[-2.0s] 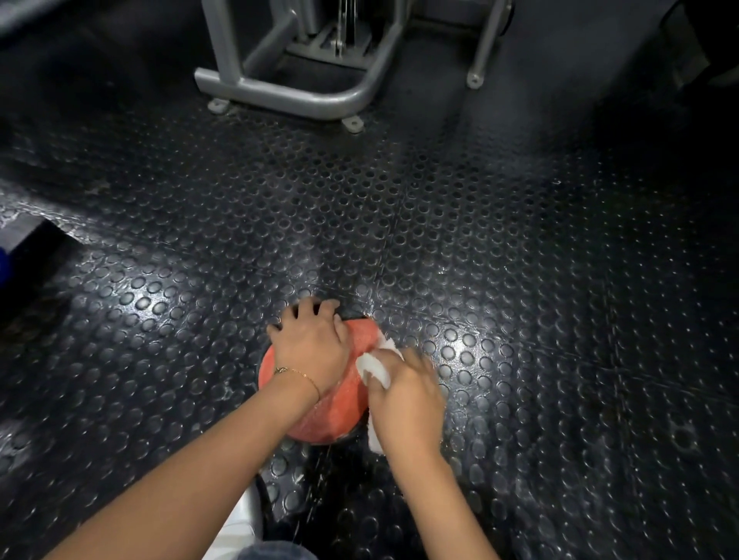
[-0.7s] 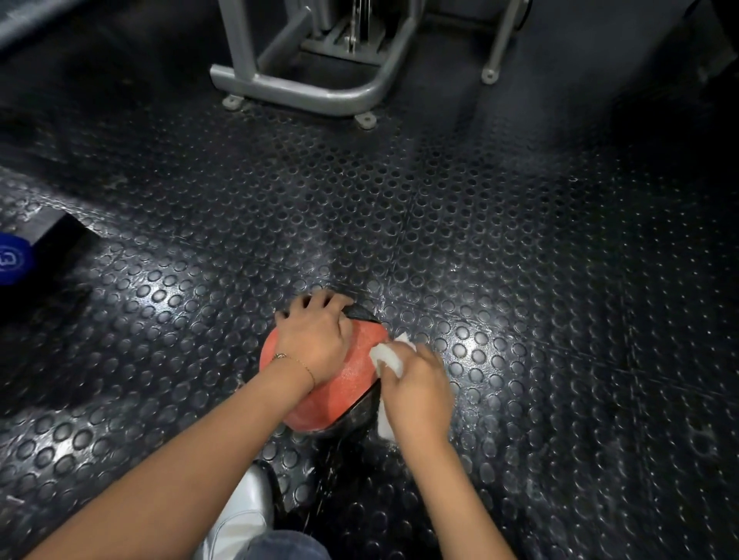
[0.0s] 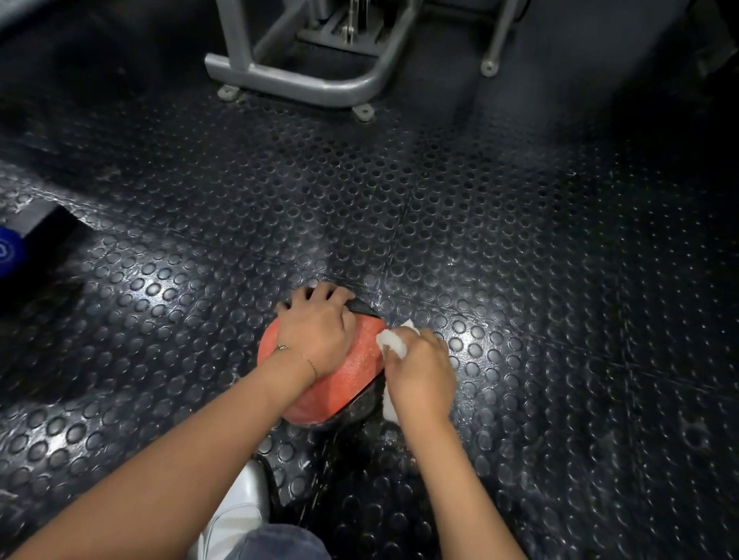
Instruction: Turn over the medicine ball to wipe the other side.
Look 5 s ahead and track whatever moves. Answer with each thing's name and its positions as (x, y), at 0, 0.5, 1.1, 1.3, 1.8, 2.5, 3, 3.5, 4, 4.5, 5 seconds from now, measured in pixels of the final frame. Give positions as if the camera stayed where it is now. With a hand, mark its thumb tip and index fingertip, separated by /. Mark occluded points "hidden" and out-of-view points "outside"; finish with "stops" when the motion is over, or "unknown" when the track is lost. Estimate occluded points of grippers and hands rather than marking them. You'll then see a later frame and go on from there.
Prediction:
orange and black medicine ball: (323, 364) (324, 360) (324, 360) (324, 361) (326, 363) (328, 367) (336, 362) (351, 358) (350, 350) stops
white cleaning cloth: (393, 358) (385, 384) (395, 385) (398, 378) (401, 372) (401, 371) (401, 345) (417, 344) (407, 352) (410, 334) (404, 359)
left hand: (347, 306)/(351, 291) (345, 299)/(351, 287) (348, 299)/(356, 289) (349, 302)/(358, 291) (355, 305)/(362, 296) (362, 312)/(363, 297) (349, 294)/(354, 278) (359, 295)/(352, 281) (344, 282)/(333, 277) (363, 282)/(368, 270) (355, 287)/(357, 275)
right hand: (390, 341)/(394, 321) (384, 364)/(385, 345) (392, 361)/(391, 350) (397, 351)/(392, 345) (400, 343)/(398, 335) (400, 342)/(396, 333) (395, 326)/(396, 313) (412, 324)/(409, 307) (403, 338)/(398, 316) (405, 320)/(400, 303) (399, 348)/(399, 323)

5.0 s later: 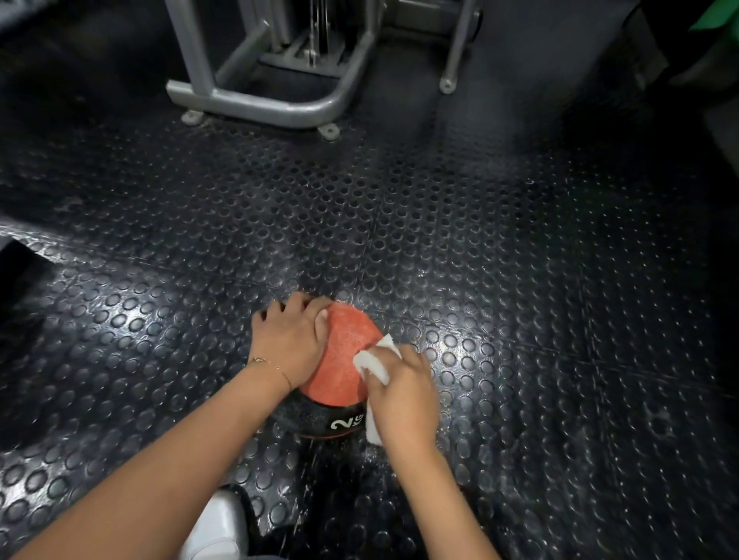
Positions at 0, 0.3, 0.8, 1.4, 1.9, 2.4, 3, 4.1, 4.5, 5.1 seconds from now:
orange and black medicine ball: (323, 371) (320, 371) (317, 369) (285, 387) (288, 394) (289, 392) (293, 399) (293, 380) (289, 369) (293, 370)
white cleaning cloth: (374, 375) (371, 360) (365, 360) (350, 374) (351, 364) (353, 371) (361, 363) (354, 385) (348, 384) (359, 368)
left hand: (322, 306)/(325, 294) (329, 308)/(326, 296) (319, 299)/(318, 286) (289, 326)/(299, 319) (302, 334)/(314, 327) (304, 330)/(317, 326) (310, 358)/(323, 355) (293, 302)/(289, 305) (296, 300)/(305, 301) (298, 304)/(300, 301)
right hand: (368, 364)/(367, 340) (367, 349)/(361, 330) (359, 352)/(353, 331) (334, 347)/(335, 334) (342, 341)/(338, 324) (341, 346)/(335, 328) (353, 338)/(348, 326) (346, 363)/(342, 342) (341, 369)/(333, 350) (352, 339)/(351, 326)

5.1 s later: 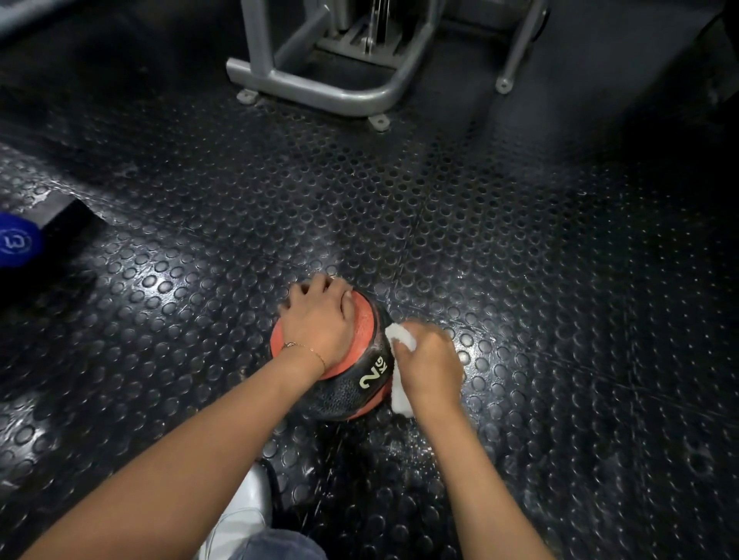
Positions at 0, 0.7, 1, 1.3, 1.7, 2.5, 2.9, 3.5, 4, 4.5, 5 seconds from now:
orange and black medicine ball: (334, 356) (336, 355) (337, 356) (347, 355) (346, 348) (360, 338) (367, 336) (366, 335) (359, 342) (367, 366) (371, 370)
white cleaning cloth: (400, 361) (395, 369) (398, 366) (414, 357) (399, 375) (408, 374) (413, 380) (440, 339) (419, 348) (429, 371) (434, 354)
left hand: (347, 291)/(346, 288) (351, 297)/(347, 289) (353, 295)/(349, 286) (385, 298)/(366, 283) (369, 322)/(353, 271) (395, 323)/(365, 264) (409, 317)/(371, 265) (380, 362)/(384, 272) (373, 378)/(380, 277) (401, 391)/(374, 290) (390, 409)/(378, 300)
right hand: (396, 333)/(395, 320) (390, 345)/(388, 329) (392, 341)/(391, 327) (414, 331)/(412, 320) (398, 350)/(394, 331) (409, 347)/(405, 338) (414, 360)/(413, 340) (447, 306)/(460, 307) (422, 336)/(426, 315) (421, 352)/(435, 334) (432, 334)/(437, 331)

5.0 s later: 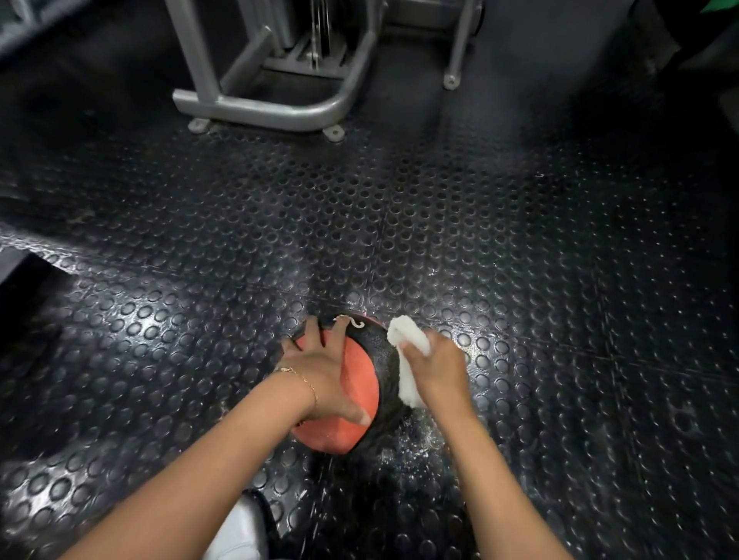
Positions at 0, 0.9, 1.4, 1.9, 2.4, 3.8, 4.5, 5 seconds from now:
orange and black medicine ball: (345, 383) (337, 378) (326, 370) (340, 370) (339, 371) (334, 368) (343, 359) (340, 356)
white cleaning cloth: (408, 357) (385, 358) (371, 356) (392, 349) (386, 335) (391, 361) (392, 346) (390, 368)
left hand: (368, 420)/(344, 311) (362, 411)/(343, 304) (346, 391)/(335, 294) (353, 390)/(355, 294) (347, 395)/(356, 296) (349, 381)/(346, 290) (371, 346)/(340, 282) (367, 335)/(328, 280)
right hand: (402, 338)/(409, 333) (386, 351)/(379, 318) (364, 348)/(361, 322) (389, 329)/(387, 313) (381, 317)/(373, 299) (383, 349)/(370, 329) (391, 329)/(392, 309) (392, 354)/(391, 333)

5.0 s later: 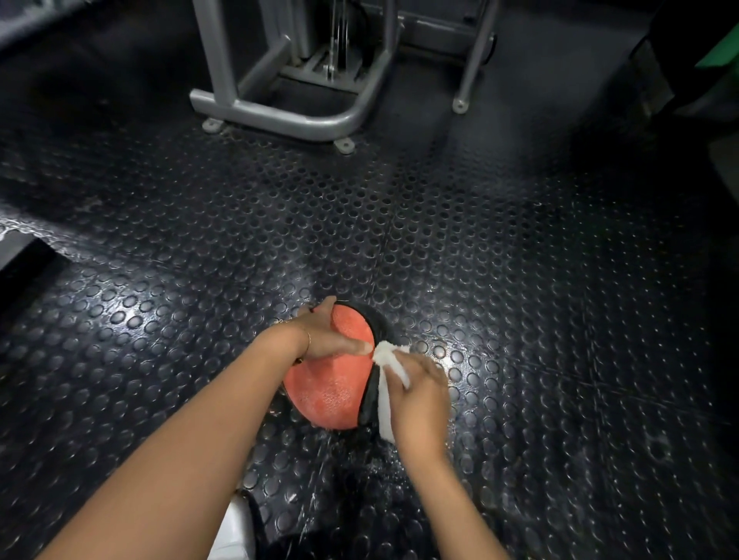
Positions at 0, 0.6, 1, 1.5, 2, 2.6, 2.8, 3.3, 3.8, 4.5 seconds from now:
orange and black medicine ball: (341, 365) (337, 363) (336, 363) (342, 381) (337, 410) (350, 414) (347, 412) (346, 411) (341, 406) (327, 390)
white cleaning cloth: (388, 380) (388, 379) (381, 390) (400, 372) (385, 412) (407, 397) (396, 413) (402, 422) (408, 414) (381, 401)
left hand: (368, 347)/(333, 290) (368, 342)/(324, 293) (358, 338)/(318, 293) (365, 381)/(321, 313) (363, 427)/(309, 336) (376, 441)/(346, 336) (374, 438)/(344, 334) (373, 435)/(344, 332) (350, 436)/(359, 330) (319, 429)/(329, 311)
right hand: (391, 366)/(392, 346) (390, 368)/(391, 350) (383, 379)/(379, 364) (397, 344)/(397, 334) (382, 388)/(379, 374) (408, 370)/(407, 361) (397, 384)/(395, 367) (407, 396)/(404, 385) (409, 389)/(407, 376) (376, 374)/(377, 356)

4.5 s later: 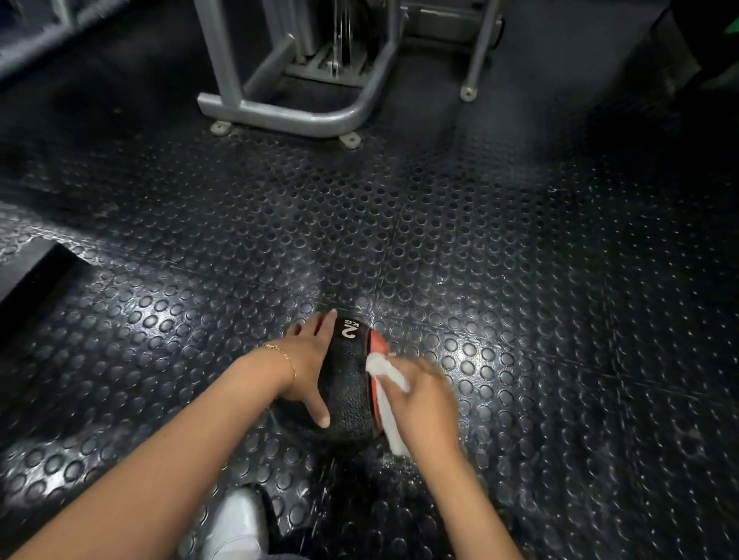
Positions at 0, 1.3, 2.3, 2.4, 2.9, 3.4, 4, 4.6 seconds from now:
orange and black medicine ball: (334, 383) (325, 378) (329, 373) (326, 373) (333, 356) (342, 353) (343, 346) (367, 332)
white cleaning cloth: (388, 394) (383, 363) (385, 366) (386, 383) (390, 404) (394, 375) (386, 351) (401, 323)
left hand: (326, 422)/(335, 304) (314, 411)/(333, 302) (327, 393)/(337, 296) (323, 391)/(331, 295) (340, 342)/(340, 288) (361, 324)/(345, 280) (358, 321)/(353, 277) (339, 368)/(372, 278)
right hand: (382, 366)/(384, 349) (377, 336)/(377, 319) (381, 339)/(379, 323) (380, 360)/(376, 342) (385, 397)/(376, 379) (394, 356)/(388, 339) (385, 331)/(379, 318) (401, 313)/(396, 295)

